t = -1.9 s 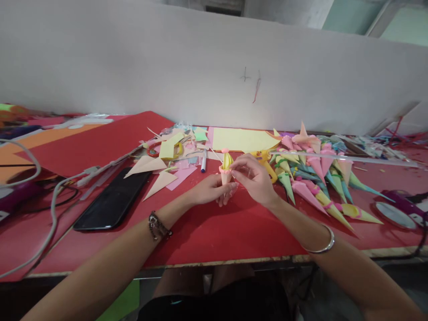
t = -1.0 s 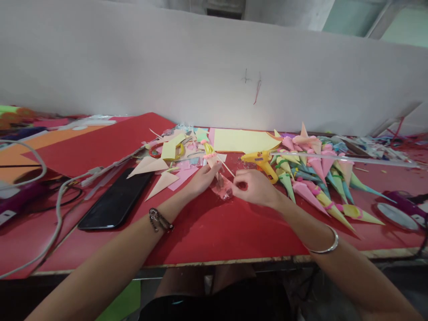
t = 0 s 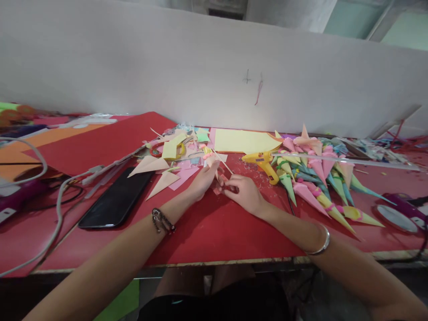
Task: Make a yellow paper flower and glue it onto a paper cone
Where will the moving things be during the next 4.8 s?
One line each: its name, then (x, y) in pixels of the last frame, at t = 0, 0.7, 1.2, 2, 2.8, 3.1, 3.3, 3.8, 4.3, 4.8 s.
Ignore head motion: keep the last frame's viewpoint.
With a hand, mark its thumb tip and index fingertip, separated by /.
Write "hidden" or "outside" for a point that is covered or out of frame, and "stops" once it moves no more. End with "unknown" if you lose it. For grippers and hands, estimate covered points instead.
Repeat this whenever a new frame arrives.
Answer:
peach paper cone with yellow flower: (211, 160) (210, 160) (215, 160) (216, 160) (219, 160) (219, 160) (220, 162) (223, 165) (229, 173) (230, 173)
small plastic bag of pink clay: (221, 183) (234, 203) stops
left hand: (220, 161)/(224, 172) (220, 162)/(223, 175) (226, 166)/(228, 181) (228, 166)/(227, 186) (229, 167)/(226, 187) (230, 169)/(225, 190) (230, 170)/(225, 193) (235, 173)/(229, 191) (243, 179)/(235, 198) (243, 187)/(234, 202)
right hand: (222, 190)/(221, 192) (235, 171)/(229, 179) (231, 174)/(234, 174) (234, 178)/(228, 170) (236, 170)/(231, 165) (236, 169)/(232, 170) (237, 167)/(233, 163) (241, 165)/(236, 167) (238, 168)/(235, 167) (236, 170)/(230, 168)

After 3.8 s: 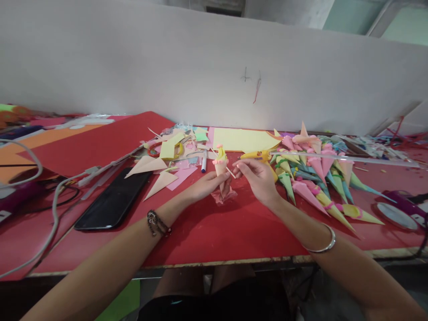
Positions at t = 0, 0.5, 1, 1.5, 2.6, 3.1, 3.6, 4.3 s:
peach paper cone with yellow flower: (221, 165) (227, 172) (228, 173) (228, 173) (227, 173) (225, 173) (222, 172) (217, 169)
left hand: (233, 172)/(227, 191) (241, 179)/(233, 198) (241, 186)/(232, 202) (240, 190)/(229, 207) (236, 191)/(230, 203) (235, 186)/(229, 195) (236, 184)/(226, 194) (227, 187)/(226, 189)
right hand: (238, 165)/(234, 166) (236, 167)/(233, 167) (234, 169)/(228, 167) (233, 170)/(234, 166) (228, 177)/(230, 167) (237, 169)/(234, 165) (234, 174)/(228, 175) (226, 184)/(220, 187)

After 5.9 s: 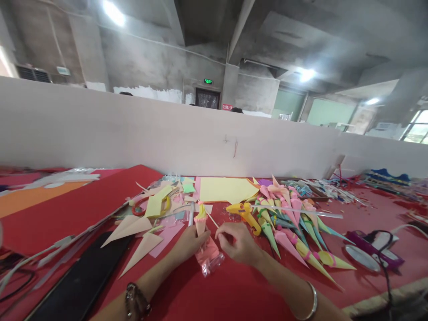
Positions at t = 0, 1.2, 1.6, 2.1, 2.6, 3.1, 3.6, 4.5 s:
peach paper cone with yellow flower: (201, 221) (203, 220) (201, 219) (203, 220) (204, 221) (204, 218) (211, 221) (217, 227)
small plastic bag of pink clay: (209, 257) (205, 253) (207, 249) (209, 249) (220, 262) stops
left hand: (209, 233)/(205, 240) (209, 236)/(207, 246) (208, 235)/(205, 245) (209, 236)/(204, 246) (209, 236)/(205, 247) (214, 229)/(208, 236) (225, 234)/(219, 252) (229, 244)/(227, 252)
right hand: (221, 237)/(217, 243) (215, 258)/(211, 255) (216, 250)/(218, 250) (219, 245)/(218, 249) (224, 227)/(225, 228) (223, 228)/(225, 230) (229, 221)/(226, 222) (229, 225)/(227, 222)

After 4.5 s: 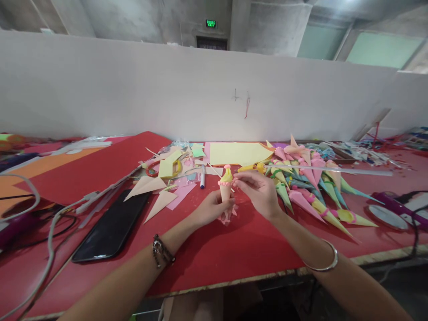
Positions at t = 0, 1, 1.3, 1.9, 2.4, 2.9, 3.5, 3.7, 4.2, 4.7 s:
peach paper cone with yellow flower: (225, 185) (226, 186) (226, 186) (226, 188) (224, 190) (226, 203) (228, 205) (234, 202) (241, 191) (238, 191)
left hand: (237, 200)/(236, 207) (240, 201)/(234, 213) (240, 201)/(235, 214) (242, 204)/(238, 216) (234, 205)/(232, 213) (228, 208)/(226, 209) (225, 201)/(225, 204) (230, 201)/(229, 202) (233, 207)/(228, 212) (233, 204)/(228, 206)
right hand: (237, 182)/(236, 179) (236, 186)/(233, 187) (234, 186)/(233, 186) (232, 187)/(233, 173) (227, 201)/(222, 181) (219, 217)/(215, 200) (220, 216)/(215, 201) (223, 213)/(218, 199) (227, 203)/(225, 188) (226, 203)/(223, 190)

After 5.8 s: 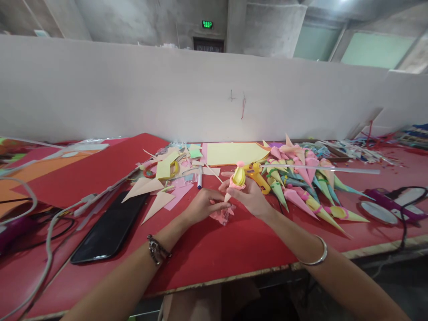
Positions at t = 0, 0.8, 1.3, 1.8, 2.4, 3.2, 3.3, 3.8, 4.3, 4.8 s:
peach paper cone with yellow flower: (237, 182) (229, 187) (224, 205) (221, 187) (222, 199) (276, 163) (282, 159) (305, 144) stops
left hand: (230, 205)/(230, 211) (226, 198)/(224, 204) (220, 196)/(220, 199) (225, 199)/(221, 203) (224, 207)/(222, 202) (225, 205)/(228, 206) (224, 205)/(227, 206) (222, 206)/(227, 207) stops
right hand: (226, 190)/(223, 182) (222, 200)/(218, 191) (218, 215)/(210, 200) (218, 201)/(217, 200) (233, 207)/(234, 206) (311, 186)/(314, 196) (308, 176)/(310, 185) (304, 157)/(306, 148) stops

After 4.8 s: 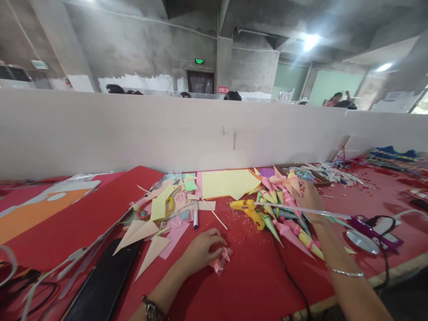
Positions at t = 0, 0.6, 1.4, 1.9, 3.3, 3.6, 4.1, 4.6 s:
small plastic bag of pink clay: (221, 259) (221, 258) (222, 256) (221, 260) (188, 275) stops
left hand: (222, 249)/(228, 248) (228, 253)/(229, 249) (229, 271)/(230, 250) (229, 285)/(228, 248) (159, 246)/(158, 242) (204, 208)/(209, 201) (229, 199)/(231, 191) (229, 190)/(229, 193)
right hand: (294, 188)/(297, 182) (294, 190)/(296, 181) (292, 187)/(294, 181) (326, 208)/(323, 206) (209, 302)/(198, 270) (227, 294)/(217, 276) (215, 294)/(212, 275) (215, 295)/(212, 275)

